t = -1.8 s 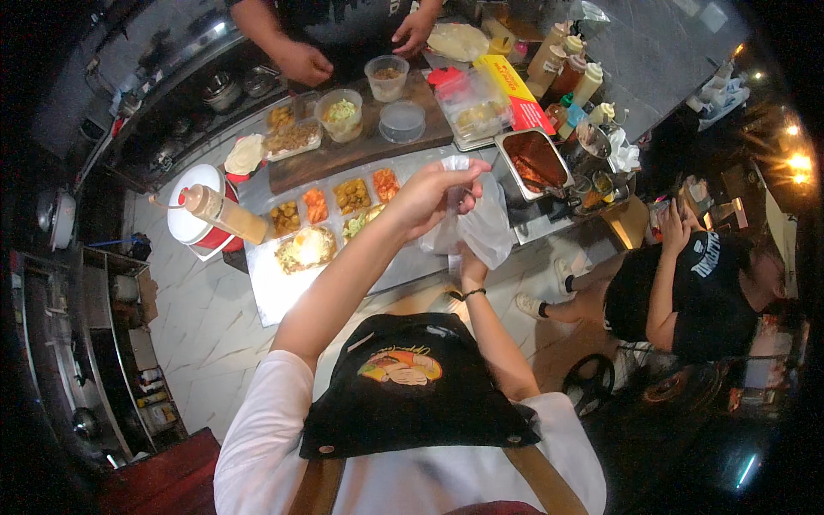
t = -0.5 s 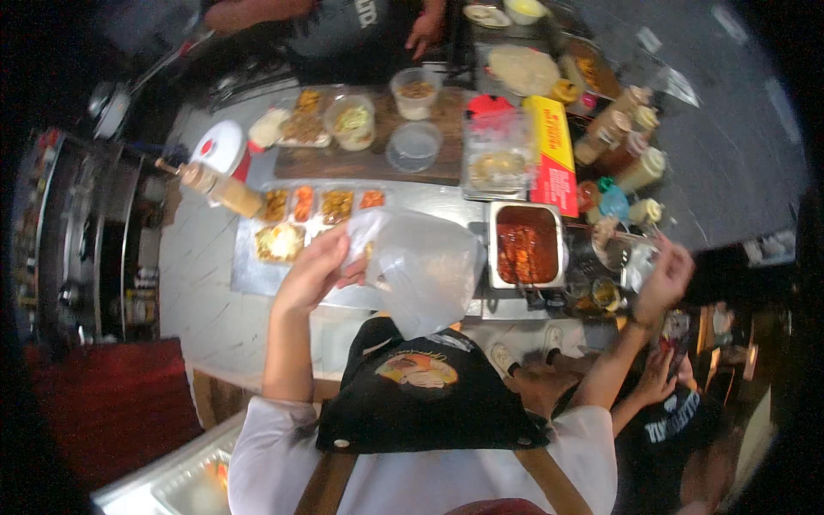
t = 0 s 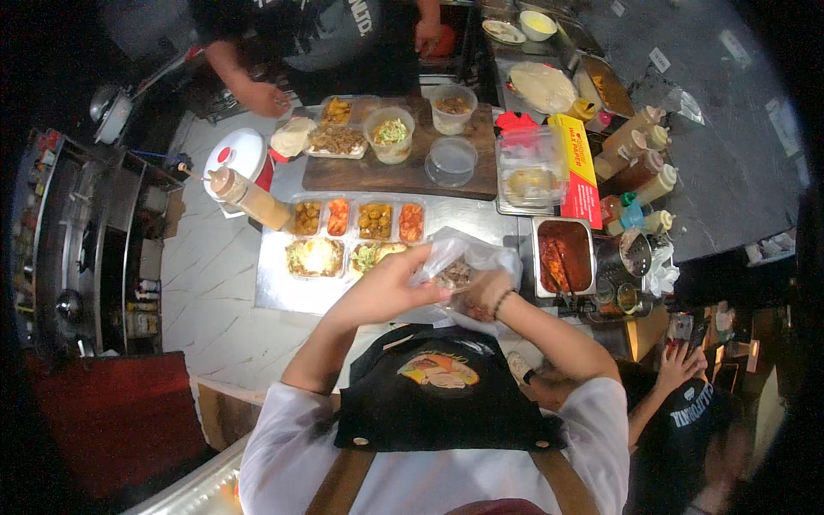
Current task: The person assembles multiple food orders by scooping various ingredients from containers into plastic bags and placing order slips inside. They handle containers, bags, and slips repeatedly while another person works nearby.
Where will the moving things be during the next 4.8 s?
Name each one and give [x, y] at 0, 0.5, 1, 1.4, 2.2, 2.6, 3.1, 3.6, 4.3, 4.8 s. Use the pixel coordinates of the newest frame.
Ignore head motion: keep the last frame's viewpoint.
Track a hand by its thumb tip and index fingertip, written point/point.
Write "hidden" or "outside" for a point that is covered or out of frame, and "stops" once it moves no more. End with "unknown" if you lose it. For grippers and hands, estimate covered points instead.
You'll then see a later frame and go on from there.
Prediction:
translucent plastic bag with food tub: [466, 273] [485, 298] [463, 304] [465, 301] [469, 292] [466, 290] [454, 288] [458, 296] [461, 286] [524, 338]
left hand: [438, 283]/[437, 262] [442, 294]/[449, 284] [484, 280]/[486, 270] [477, 291]/[475, 287] [490, 229]/[478, 226] [493, 276]/[493, 282] [493, 265]/[504, 253] [498, 269]/[503, 268] [501, 300]/[496, 301] [505, 480]/[491, 470]
right hand: [459, 289]/[470, 287] [542, 353]/[540, 334] [490, 294]/[492, 280] [488, 286]/[485, 287] [481, 358]/[483, 352] [507, 296]/[511, 278] [482, 291]/[488, 282] [487, 298]/[486, 289] [484, 317]/[491, 313] [540, 381]/[545, 385]

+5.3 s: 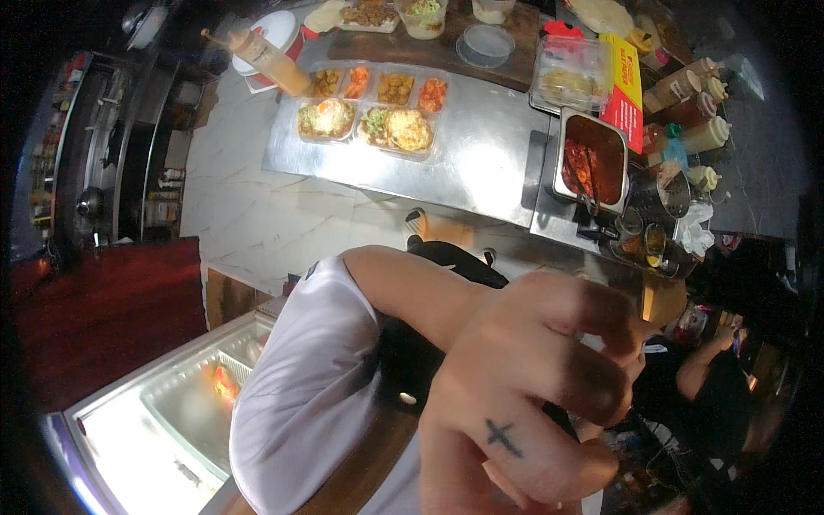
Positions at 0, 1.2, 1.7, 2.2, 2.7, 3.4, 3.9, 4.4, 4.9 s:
clear meal tray with sunny-side egg: [331, 103] [331, 103] [327, 98] [302, 83] [302, 83] [302, 83] [332, 110] [331, 101] [331, 101]
clear meal tray with browned egg: [403, 111] [414, 108] [452, 105] stops
large squeeze bottle of orange sauce: [270, 63] [270, 63] [270, 63] [265, 54] [328, 90] [488, 209] [496, 225] [536, 210] [562, 243]
left hand: [546, 507]/[546, 503] [384, 161]/[375, 153] [365, 144]/[339, 139] [288, 49]/[254, 57] [333, 147]/[336, 54] [350, 117]/[358, 92] [305, 110]/[311, 108] [291, 112]/[296, 110] [285, 108]/[289, 107]
right hand: [637, 341]/[629, 344] [691, 389]/[677, 404] [676, 114]/[682, 100] [452, 126]/[452, 97] [300, 151]/[329, 36] [472, 197]/[512, 169] [467, 212]/[504, 190] [491, 197]/[513, 164] [522, 222]/[543, 187]

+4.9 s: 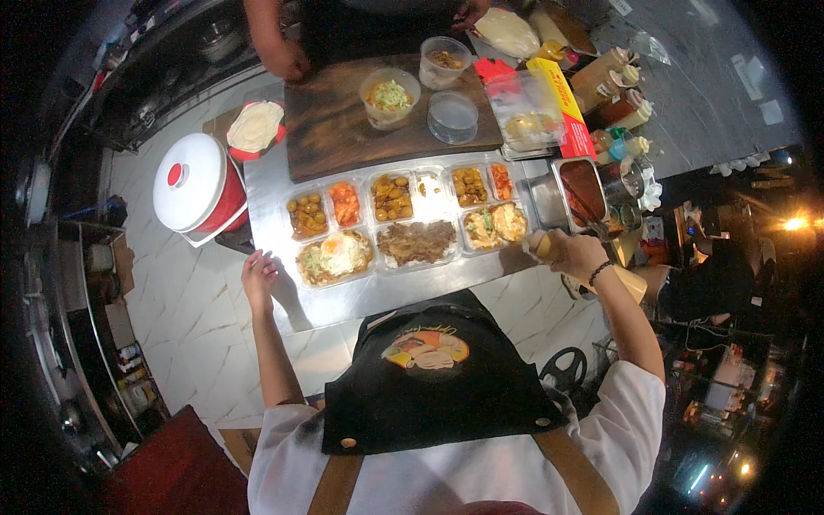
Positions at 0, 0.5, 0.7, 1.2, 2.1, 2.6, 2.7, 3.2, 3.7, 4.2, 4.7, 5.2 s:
large squeeze bottle of orange sauce: [586, 264] [607, 257] [691, 190] [615, 63] [309, 35] stops
open green can of corn: [626, 216] [626, 216] [626, 216] [626, 216] [626, 216] [626, 216] [626, 216] [632, 231] [627, 250] [469, 220] [436, 200] [392, 179]
metal spoon: hidden hidden hidden hidden hidden hidden hidden [615, 238] [619, 302] [514, 232] [467, 237] [443, 186]
left hand: [260, 256]/[260, 251] [243, 245]/[239, 240] [254, 244]/[249, 240] [324, 369]/[310, 368] [390, 318]/[375, 313] [468, 233]/[458, 222] [500, 217]/[493, 205] [608, 259]/[618, 251] [588, 262]/[606, 196] [464, 229]/[428, 172] [407, 197]/[402, 154] [370, 187]/[360, 153]
right hand: [556, 266]/[558, 232] [574, 260]/[604, 228] [643, 199]/[667, 180] [591, 51]/[612, 38] [539, 105]/[541, 97] [655, 237]/[658, 226] [636, 247]/[645, 234] [615, 236]/[639, 232] [598, 287]/[643, 238] [523, 282]/[530, 258] [484, 240]/[480, 224] [476, 184]/[464, 183]

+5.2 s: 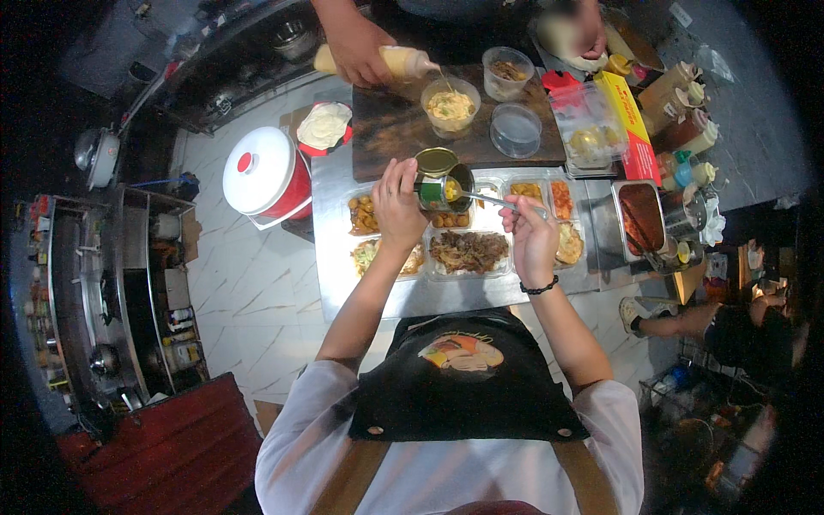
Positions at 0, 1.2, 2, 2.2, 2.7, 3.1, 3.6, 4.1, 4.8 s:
open green can of corn: [444, 188] [425, 261] [358, 236] [364, 240] [576, 283] [700, 276] [682, 256] [689, 249] [689, 251]
metal spoon: [493, 200] [442, 270] [466, 215] [457, 215] [612, 293] [716, 293] hidden hidden hidden
left hand: [425, 193]/[413, 161] [415, 277]/[403, 222] [369, 256]/[323, 221] [377, 261]/[327, 226] [561, 310]/[571, 238] [712, 407]/[726, 397] [630, 360]/[631, 346] [465, 338]/[451, 351] [378, 341]/[372, 341]
right hand: [526, 200]/[514, 197] [462, 290]/[450, 285] [485, 234]/[483, 227] [480, 247]/[472, 239] [558, 301]/[604, 252] [694, 273]/[717, 273] [669, 252]/[697, 255] [681, 255]/[708, 251] [638, 239]/[650, 242]

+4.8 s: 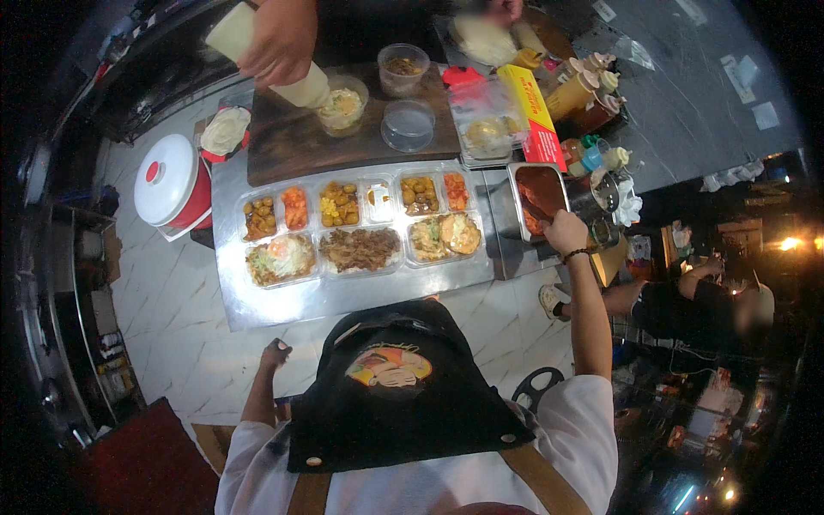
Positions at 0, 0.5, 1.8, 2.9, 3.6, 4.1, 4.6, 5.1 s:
metal serving tongs: [538, 211] [576, 231] [531, 205] [405, 213] [438, 214] [548, 222] stops
left hand: [290, 348]/[284, 349] [309, 350]/[303, 352] [304, 345]/[298, 347] [271, 346]/[266, 345] [296, 354]/[291, 355] [316, 353]/[310, 354] [347, 417]/[339, 420] [321, 399]/[305, 398]
right hand: [542, 224]/[556, 226] [585, 254]/[590, 254] [563, 246]/[563, 242] [414, 224]/[433, 220] [460, 236]/[476, 235] [578, 209]/[607, 185] [565, 55]/[585, 55] [594, 47]/[609, 40]

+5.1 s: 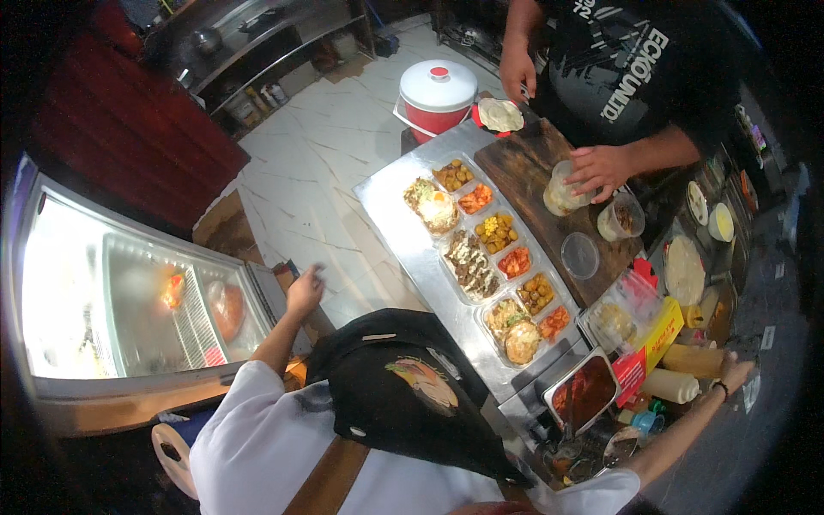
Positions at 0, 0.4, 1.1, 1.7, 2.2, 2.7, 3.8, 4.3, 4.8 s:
large squeeze bottle of orange sauce: [695, 360] [705, 309] [451, 229] [440, 251] [464, 251] [461, 284] [743, 389] [704, 369] [721, 360]
left hand: [324, 285]/[319, 270] [569, 301]/[594, 245] [415, 241]/[445, 213] [412, 182]/[425, 194] [404, 178]/[415, 190] [404, 171]/[411, 175] [358, 215]/[357, 207] [368, 230]/[365, 219] [586, 321]/[587, 317]
right hand: [734, 355]/[748, 361] [753, 349]/[791, 333] [424, 230]/[469, 227] [421, 255]/[449, 236] [455, 254]/[469, 237] [440, 282]/[477, 270] [753, 372]/[756, 415] [708, 368]/[728, 372] [593, 471]/[603, 472]

